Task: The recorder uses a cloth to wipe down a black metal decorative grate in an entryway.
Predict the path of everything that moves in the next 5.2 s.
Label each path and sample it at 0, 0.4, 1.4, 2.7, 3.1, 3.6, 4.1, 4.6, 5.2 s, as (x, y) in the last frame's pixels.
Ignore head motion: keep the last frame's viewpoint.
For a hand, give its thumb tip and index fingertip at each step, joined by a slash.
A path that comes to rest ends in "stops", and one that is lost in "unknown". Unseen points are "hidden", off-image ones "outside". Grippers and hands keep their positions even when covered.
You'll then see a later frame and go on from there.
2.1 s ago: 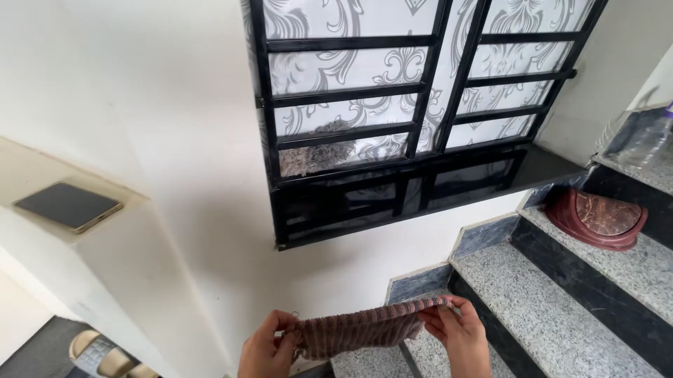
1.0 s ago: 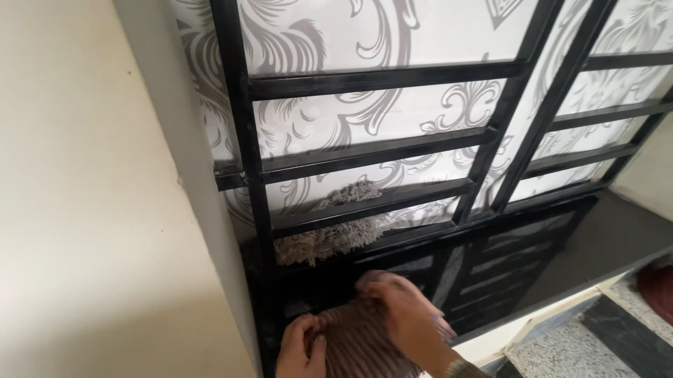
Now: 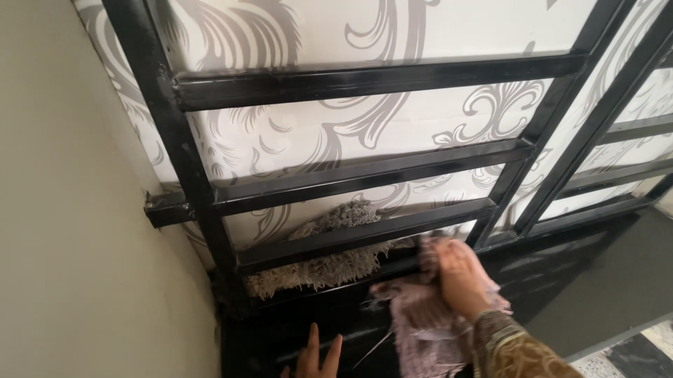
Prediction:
pink and brown striped cloth: (429, 307) (436, 303) (301, 287) (330, 250) (272, 251) (448, 258) (445, 267) (453, 260) (470, 261)
left hand: (339, 372)/(338, 343) (315, 373)/(291, 334) (265, 303)/(232, 271) (317, 300)/(264, 263) (298, 295)/(252, 263) (363, 294)/(332, 252) (358, 286)/(346, 231) (362, 289)/(345, 232) (366, 295)/(344, 242)
right hand: (443, 272)/(430, 248) (427, 269)/(432, 239) (274, 287)/(268, 243) (321, 264)/(324, 225) (264, 283)/(257, 238) (458, 241)/(453, 204) (470, 266)/(482, 244) (457, 244)/(490, 230) (499, 238)/(517, 218)

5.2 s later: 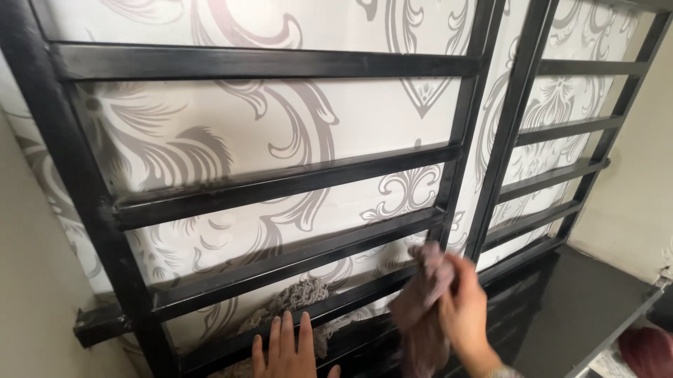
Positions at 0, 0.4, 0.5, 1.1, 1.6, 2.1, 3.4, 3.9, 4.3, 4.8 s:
pink and brown striped cloth: (423, 307) (397, 244) (282, 287) (311, 299) (440, 247) (456, 208) (307, 275) (416, 237) (460, 167) (301, 220)
left hand: (334, 369)/(303, 316) outside/(241, 326) outside/(192, 338) (306, 371)/(245, 317) (345, 299)/(317, 253) (289, 278)/(238, 240) (252, 278)/(201, 259) (343, 235)/(299, 207) (325, 217)/(272, 176) (218, 272)/(138, 225)
right hand: (440, 278)/(449, 256) (364, 248)/(367, 222) (257, 301)/(259, 262) (309, 293)/(295, 259) (440, 238)/(427, 211) (482, 182)/(476, 163) (286, 282)/(281, 253) (427, 214)/(417, 201) (473, 123)/(469, 115) (237, 201)/(253, 181)

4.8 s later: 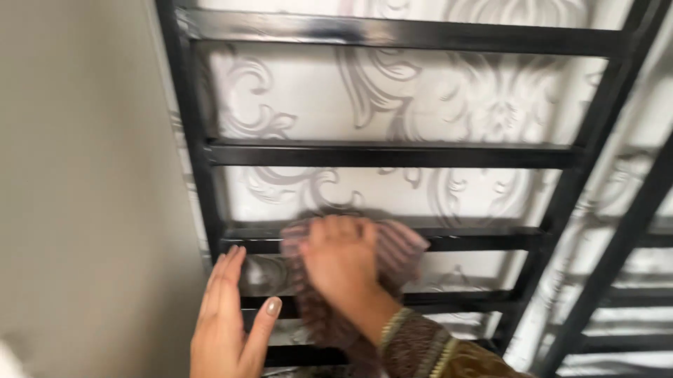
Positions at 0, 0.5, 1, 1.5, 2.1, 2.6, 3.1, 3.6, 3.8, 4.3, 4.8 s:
pink and brown striped cloth: (347, 271) (278, 283) (527, 290) (541, 219) (375, 170) (297, 172) (536, 205) outside (548, 33) (255, 19) (545, 32)
left hand: (273, 297)/(238, 251) (256, 317)/(217, 272) (345, 295)/(316, 248) (322, 246)/(282, 185) (172, 180)/(169, 151) (195, 190)/(181, 152) (189, 169)/(162, 131) outside outside outside outside
right hand: (305, 242)/(320, 230) (237, 264)/(249, 229) (517, 256)/(516, 224) (647, 160)/(626, 163) (309, 129)/(319, 128) (232, 140)/(257, 130) (518, 145)/(536, 141) outside outside outside outside

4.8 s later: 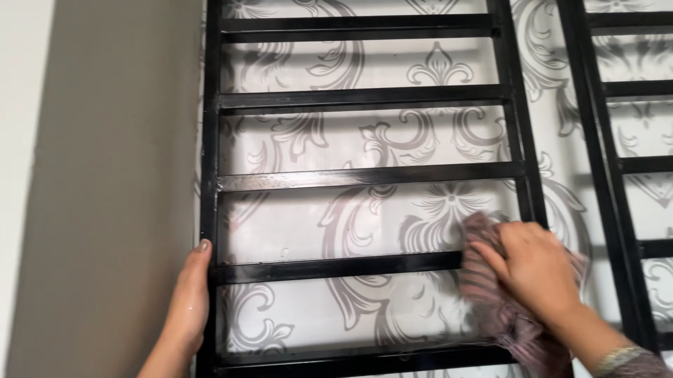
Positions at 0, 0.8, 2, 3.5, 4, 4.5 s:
pink and brown striped cloth: (513, 289) (429, 190) (553, 187) outside outside outside
left hand: (204, 245)/(224, 247) (183, 161)/(225, 187) (438, 290)/(438, 248) unknown
right hand: (459, 250)/(485, 242) (359, 155)/(381, 152) (534, 140)/(578, 107) outside outside outside

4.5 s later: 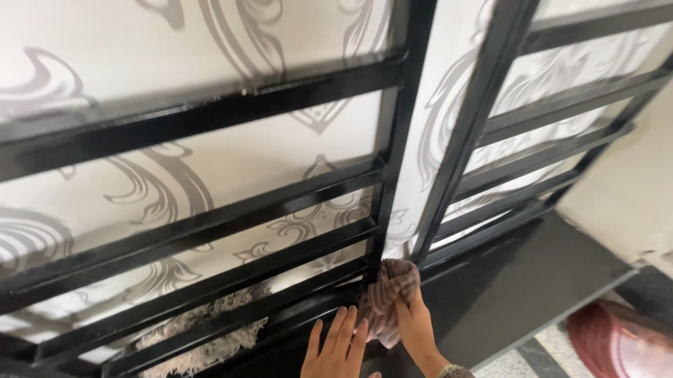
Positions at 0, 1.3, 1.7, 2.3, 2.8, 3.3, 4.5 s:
pink and brown striped cloth: (389, 297) outside outside outside outside (419, 105) (384, 249)
left hand: (381, 369)/(360, 323) (606, 99)/(612, 51) outside outside (444, 78)/(403, 71) (404, 139)/(375, 130) (396, 255)/(364, 242)
right hand: (398, 293)/(402, 275) outside outside outside (405, 30)/outside (394, 121)/(418, 80) (367, 261)/(389, 236)

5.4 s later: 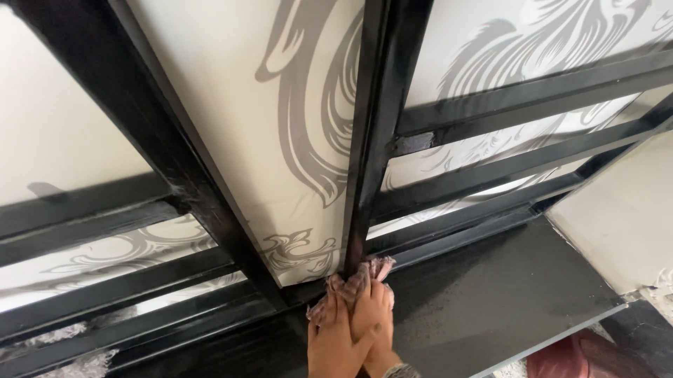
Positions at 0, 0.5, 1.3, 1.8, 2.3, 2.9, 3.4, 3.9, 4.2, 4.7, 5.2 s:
pink and brown striped cloth: (352, 289) (444, 300) hidden hidden hidden hidden hidden outside outside outside outside
left hand: (378, 321)/(334, 285) (406, 328)/(384, 284) unknown
right hand: (347, 291)/(368, 267) (433, 282)/(440, 265) unknown

